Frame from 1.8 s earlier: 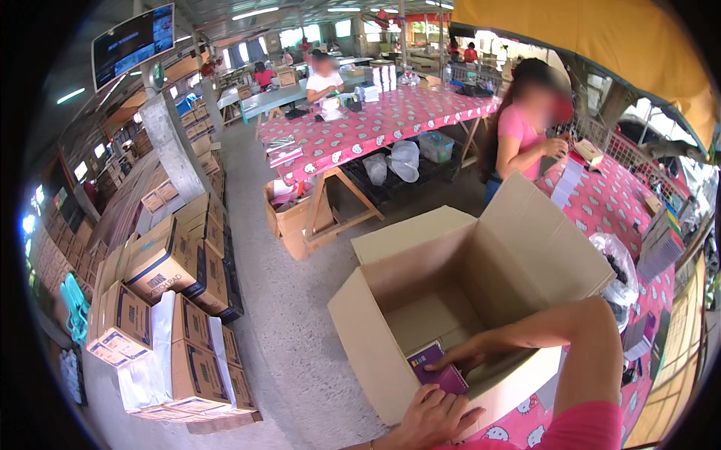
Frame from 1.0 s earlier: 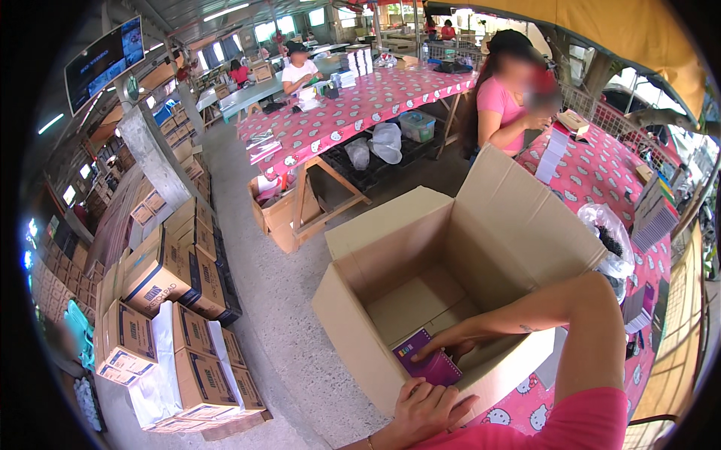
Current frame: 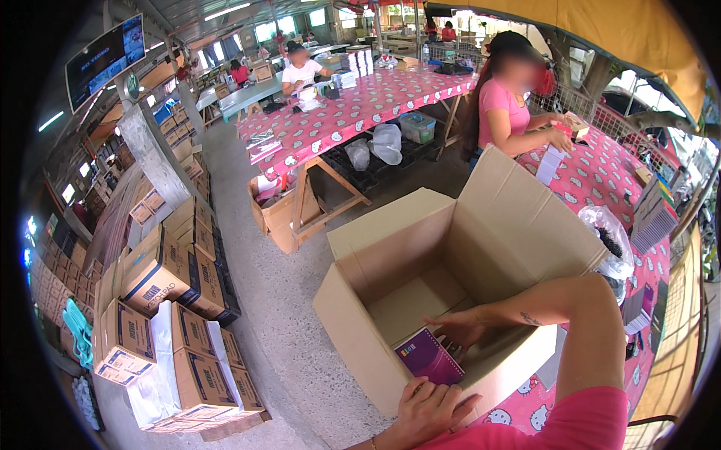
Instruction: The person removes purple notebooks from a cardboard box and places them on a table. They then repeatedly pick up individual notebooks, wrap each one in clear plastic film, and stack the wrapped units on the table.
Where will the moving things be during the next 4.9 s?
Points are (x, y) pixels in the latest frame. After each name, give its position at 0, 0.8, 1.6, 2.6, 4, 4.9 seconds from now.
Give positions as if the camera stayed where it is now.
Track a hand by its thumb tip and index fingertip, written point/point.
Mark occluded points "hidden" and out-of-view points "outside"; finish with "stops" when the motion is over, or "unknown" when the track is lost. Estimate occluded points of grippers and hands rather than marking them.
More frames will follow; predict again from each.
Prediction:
open cardboard box: (439, 287) (444, 286) (447, 293) (452, 297) (447, 302) (447, 302)
stack of purple notebooks: (429, 358) (432, 358) (431, 360) (669, 250) (644, 295) (630, 304)
left hand: (476, 394)/(451, 398) (477, 398)/(456, 397) (478, 397)/(453, 401) (453, 398)/(431, 391) (651, 292)/(637, 276) (635, 296)/(630, 299)
right hand: (422, 324)/(424, 353) (429, 344)/(428, 344) (424, 362)/(418, 364) (681, 248)/(670, 236) (664, 286)/(665, 278) (645, 314)/(638, 317)

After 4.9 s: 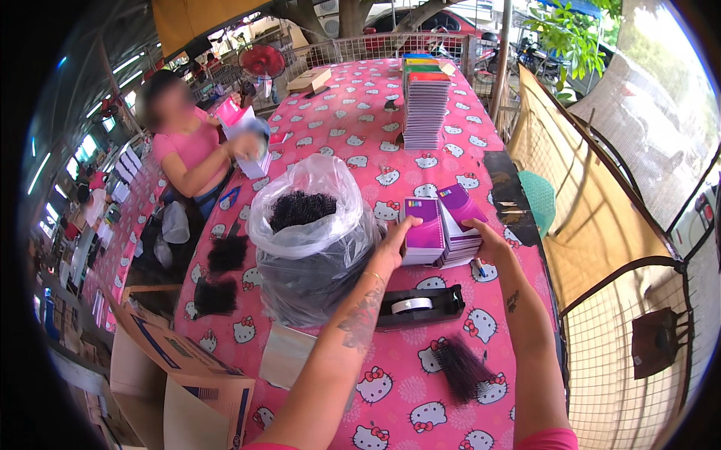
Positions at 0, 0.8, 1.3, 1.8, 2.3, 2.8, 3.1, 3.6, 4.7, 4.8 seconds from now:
open cardboard box: (169, 382) (169, 382) (169, 382) (169, 382) (172, 386) (182, 377) (176, 371) (172, 376) hidden hidden
stack of purple notebooks: (185, 430) (185, 430) (185, 430) (185, 430) (185, 430) (237, 431) (230, 431) (235, 427) (189, 410) (201, 416)
left hand: (418, 219)/(421, 222) (420, 224)/(426, 228) (409, 218)/(398, 218) (396, 376)/(380, 344) outside/(150, 446) outside outside outside unknown
right hand: (465, 221)/(458, 229) (474, 223)/(466, 230) (460, 222)/(452, 229) (509, 194)/(510, 191) (151, 426)/(152, 416) (210, 429)/(231, 412) (202, 429)/(224, 426) (213, 429)/(232, 426) (184, 400)/(188, 383) (195, 408)/(200, 391)

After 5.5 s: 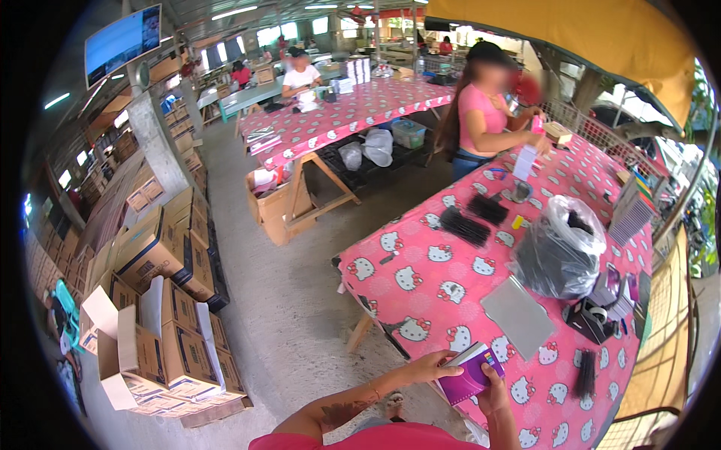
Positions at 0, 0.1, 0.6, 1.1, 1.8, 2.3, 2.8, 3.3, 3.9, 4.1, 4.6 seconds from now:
stack of purple notebooks: (469, 375) (481, 385) (549, 435) (597, 449) hidden (662, 415) (669, 362) (660, 338) (687, 270) (674, 273) (677, 275)
left hand: (463, 369)/(458, 358) (475, 381)/(470, 367) (536, 433)/(522, 413) (579, 444)/(577, 433) outside/(625, 438) (628, 420)/(619, 406) (636, 371)/(625, 363) (618, 365)/(610, 356) (635, 287)/(625, 291) (621, 290)/(611, 298) (616, 339)/(613, 331)
right hand: (487, 367)/(481, 361) (504, 375)/(491, 371) (559, 423)/(546, 413) (587, 446)/(580, 438) unknown

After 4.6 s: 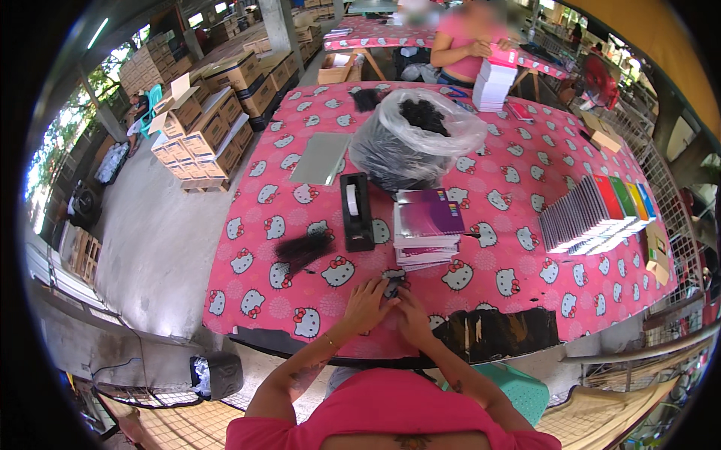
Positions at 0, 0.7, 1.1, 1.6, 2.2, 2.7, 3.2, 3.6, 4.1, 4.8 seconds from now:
purple notebook: (430, 217) (428, 224) (423, 226) (423, 223) (425, 223) (426, 224) (423, 229) stops
blue-handled pliers: (393, 287) (359, 301) stops
black spiral coil: hidden hidden (391, 246) (423, 234) (428, 233) (419, 199) (419, 207) (421, 207) (398, 207) (402, 204)
left hand: (390, 300)/(387, 278) (318, 261)/(315, 253) (396, 249)/(392, 232) (413, 240)/(418, 232) (417, 237)/(420, 227) (401, 211)/(407, 183) (403, 224)/(416, 198) (404, 218)/(413, 197) (385, 218)/(385, 203) (389, 214)/(391, 199)
right hand: (397, 314)/(395, 298) (440, 249)/(436, 233) (440, 247)/(435, 232) (441, 246)/(434, 231) (442, 239)/(434, 225) (441, 218)/(453, 196) (433, 229)/(428, 209) stops

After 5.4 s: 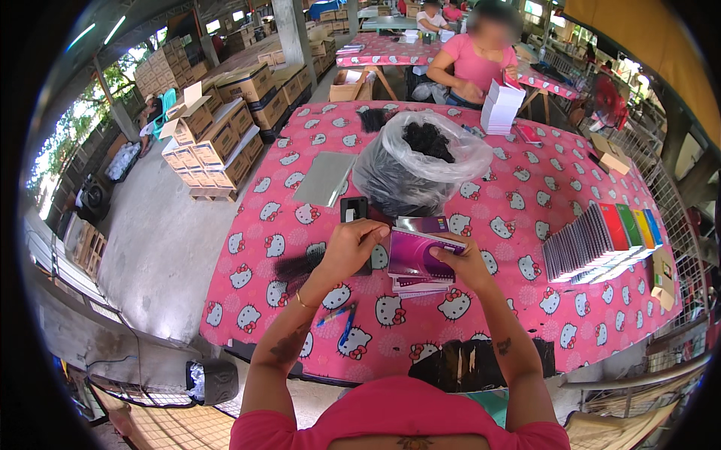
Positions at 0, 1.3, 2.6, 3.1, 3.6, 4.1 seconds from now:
purple notebook: (424, 254) (430, 257) (410, 253) (436, 257) (433, 259) (487, 294)
black spiral coil: (406, 231) (420, 241) (397, 240) hidden hidden hidden
left hand: (385, 231)/(384, 228) (421, 269)/(401, 229) (449, 275)/(437, 233) (439, 252)/(443, 239) (442, 255)/(444, 243) (433, 271)/(437, 258)
right hand: (432, 251)/(427, 238) (428, 256)/(424, 243) (429, 259)/(423, 244) (442, 259)/(443, 240) (453, 252)/(453, 247) (511, 293)/(517, 279)

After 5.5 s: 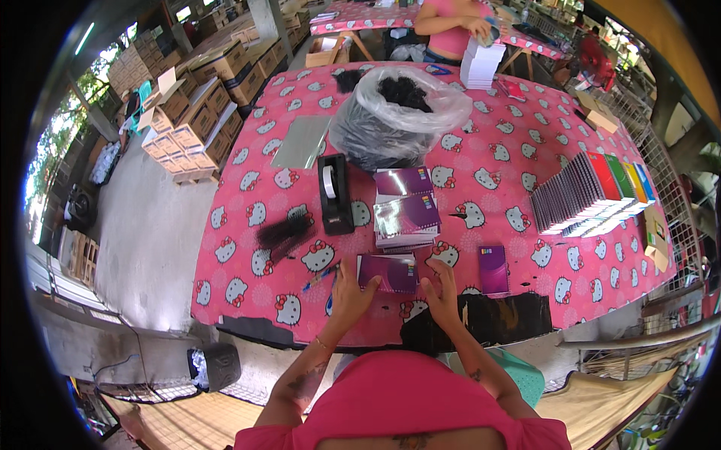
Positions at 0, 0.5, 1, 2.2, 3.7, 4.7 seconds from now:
black spiral coil: hidden hidden hidden (285, 240) (358, 252) (358, 251)
left hand: (371, 278)/(349, 257) (397, 243)/(403, 226) (394, 220)/(403, 207) (297, 249)/(293, 240) (354, 260)/(354, 248) (359, 257)/(356, 248)
right hand: (428, 278)/(433, 263) (399, 295)/(400, 276) (418, 252)/(445, 227) (406, 271)/(403, 261) stops

